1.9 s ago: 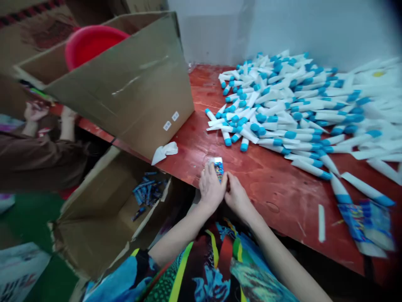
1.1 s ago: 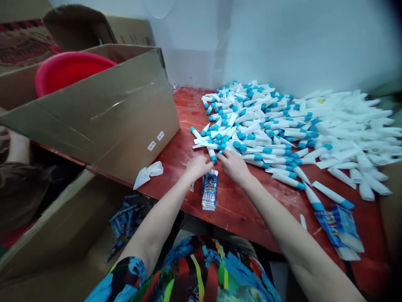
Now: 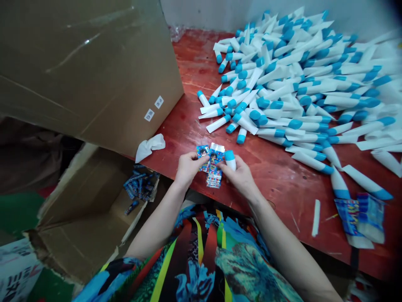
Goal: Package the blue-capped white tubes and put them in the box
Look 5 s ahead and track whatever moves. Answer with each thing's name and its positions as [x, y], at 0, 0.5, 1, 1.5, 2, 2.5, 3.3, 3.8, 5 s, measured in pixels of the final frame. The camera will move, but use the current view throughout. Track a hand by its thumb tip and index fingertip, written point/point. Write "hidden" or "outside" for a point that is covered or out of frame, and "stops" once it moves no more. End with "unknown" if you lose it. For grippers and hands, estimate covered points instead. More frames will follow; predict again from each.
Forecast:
blue-capped white tube: [231, 161] [243, 152] [245, 161] [233, 165] [232, 164] [232, 165] [238, 176] stops
printed blue sleeve: [203, 157] [219, 152] [221, 153] [221, 155] [217, 146] [232, 166] [249, 184] [249, 184] hidden
printed blue sleeve: hidden hidden hidden hidden hidden hidden [215, 160] [209, 154] [214, 147]
left hand: [210, 156]/[207, 159] [231, 149]/[222, 161] [226, 145]/[220, 156] [226, 145]/[221, 156] [232, 146]/[232, 157] [235, 148]/[228, 145] [213, 158]/[204, 162] [207, 152]/[205, 159] [214, 135]/[209, 150]
right hand: [217, 163]/[220, 159] [230, 153]/[234, 147] [244, 155]/[240, 149] [231, 169]/[230, 154] [234, 169]/[235, 158] [234, 183]/[233, 164] [263, 156]/[256, 152] [243, 132]/[244, 123] unknown

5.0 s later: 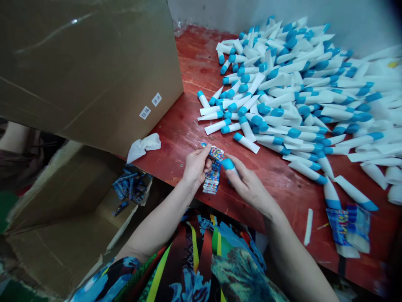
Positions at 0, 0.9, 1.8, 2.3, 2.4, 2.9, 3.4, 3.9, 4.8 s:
blue-capped white tube: hidden [232, 164] [245, 160] [233, 171] [231, 171] [231, 171] [227, 170] [226, 167] [246, 174]
printed blue sleeve: [214, 153] [216, 155] [217, 156] [218, 156] [217, 157] [213, 152] [210, 150] [226, 167] [252, 177]
left hand: [215, 140]/[208, 156] [219, 145]/[213, 161] [217, 148]/[212, 163] [218, 147]/[212, 162] [218, 147]/[212, 162] [227, 152]/[220, 169] [226, 156]/[221, 170] [230, 152]/[224, 159] [212, 166]/[205, 169]

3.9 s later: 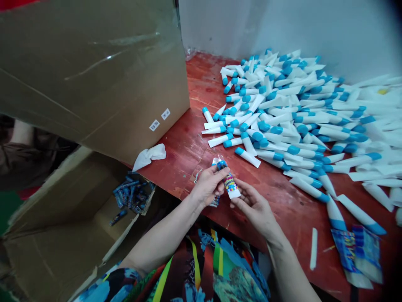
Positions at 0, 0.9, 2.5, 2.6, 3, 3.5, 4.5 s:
blue-capped white tube: [229, 180] [246, 190] stops
printed blue sleeve: [229, 180] [251, 193] stops
blue-capped white tube: [248, 157] [247, 156] hidden [229, 182] [228, 186] [224, 185] [228, 178]
printed blue sleeve: hidden [220, 179] [217, 169] [216, 168] [213, 168] [213, 168] [224, 173]
left hand: [233, 165]/[227, 172] [215, 177]/[207, 181] [217, 160]/[211, 171] [216, 159]/[210, 170] [212, 158]/[208, 170] [214, 158]/[208, 171] [233, 173]/[228, 175]
right hand: [231, 197]/[230, 180] [247, 161]/[246, 153] unknown

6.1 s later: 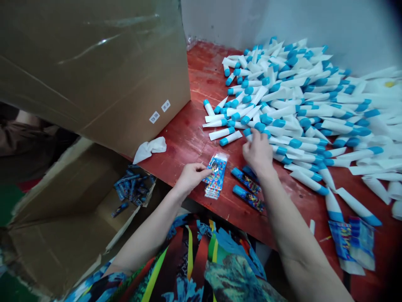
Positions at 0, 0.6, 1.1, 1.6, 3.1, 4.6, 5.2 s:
blue-capped white tube: [251, 136] [232, 164] [236, 165] hidden [226, 174] [240, 185] [240, 185]
printed blue sleeve: hidden [217, 162] [220, 166] [216, 162] [221, 166] [244, 187] [244, 187]
blue-capped white tube: hidden hidden hidden hidden [268, 146] [268, 146] [263, 155]
printed blue sleeve: [215, 169] [200, 155] [200, 155] [200, 155] [200, 155] [200, 157] [199, 158]
left hand: [214, 170]/[209, 173] [222, 164]/[215, 171] [220, 158]/[215, 172] [214, 153]/[207, 166] [230, 171]/[224, 180] [197, 158]/[198, 162] [202, 160]/[196, 149]
right hand: [249, 142]/[252, 130] [220, 167]/[226, 163] [220, 167]/[224, 161] unknown

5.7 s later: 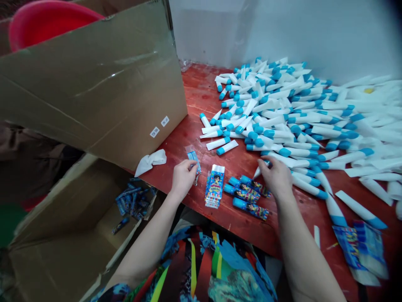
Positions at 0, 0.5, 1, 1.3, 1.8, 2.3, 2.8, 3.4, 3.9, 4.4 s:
blue-capped white tube: [260, 169] [232, 176] [234, 175] [229, 181] [235, 170] [232, 172] [232, 185] [228, 185] [239, 179] [236, 182]
printed blue sleeve: [193, 161] [215, 162] [218, 174] [216, 168] [218, 174] [218, 174] [215, 172] [217, 173] [221, 174] [219, 172]
left hand: [196, 165]/[198, 165] [219, 170]/[207, 161] [216, 164]/[208, 162] [222, 169]/[217, 168] [222, 170]/[217, 168] [221, 167]/[215, 178] [215, 165]/[209, 176] [221, 170]/[214, 180] [224, 168]/[215, 181] [218, 165]/[212, 177]
right hand: [261, 159]/[262, 157] [219, 173]/[228, 154] [222, 170]/[231, 155] [220, 173]/[222, 160] [222, 170]/[228, 162] [220, 173]/[225, 165] [224, 183]/[226, 173] [224, 185]/[222, 175] [227, 180]/[234, 173] unknown

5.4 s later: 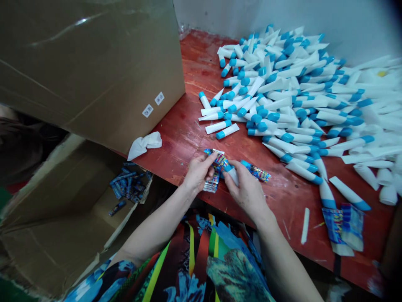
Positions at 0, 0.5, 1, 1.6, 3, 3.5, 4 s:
blue-capped white tube: [231, 173] [227, 171] [224, 170] [253, 157] [256, 160] stops
printed blue sleeve: [217, 159] [210, 151] [223, 168] [256, 160] [260, 162] stops
blue-capped white tube: [303, 173] [303, 173] [303, 173] [303, 173] [314, 174] [230, 175] [230, 170]
left hand: [221, 151]/[214, 163] [226, 157]/[221, 170] [225, 152]/[214, 141] [231, 160]/[224, 153] [213, 169]/[206, 168] [211, 167]/[204, 171] [220, 163]/[213, 171]
right hand: [225, 173]/[226, 162] [230, 176]/[229, 165] [227, 187]/[226, 168] [260, 167]/[259, 159] [321, 177]/[322, 165] [221, 173]/[225, 159] [218, 172]/[223, 159]

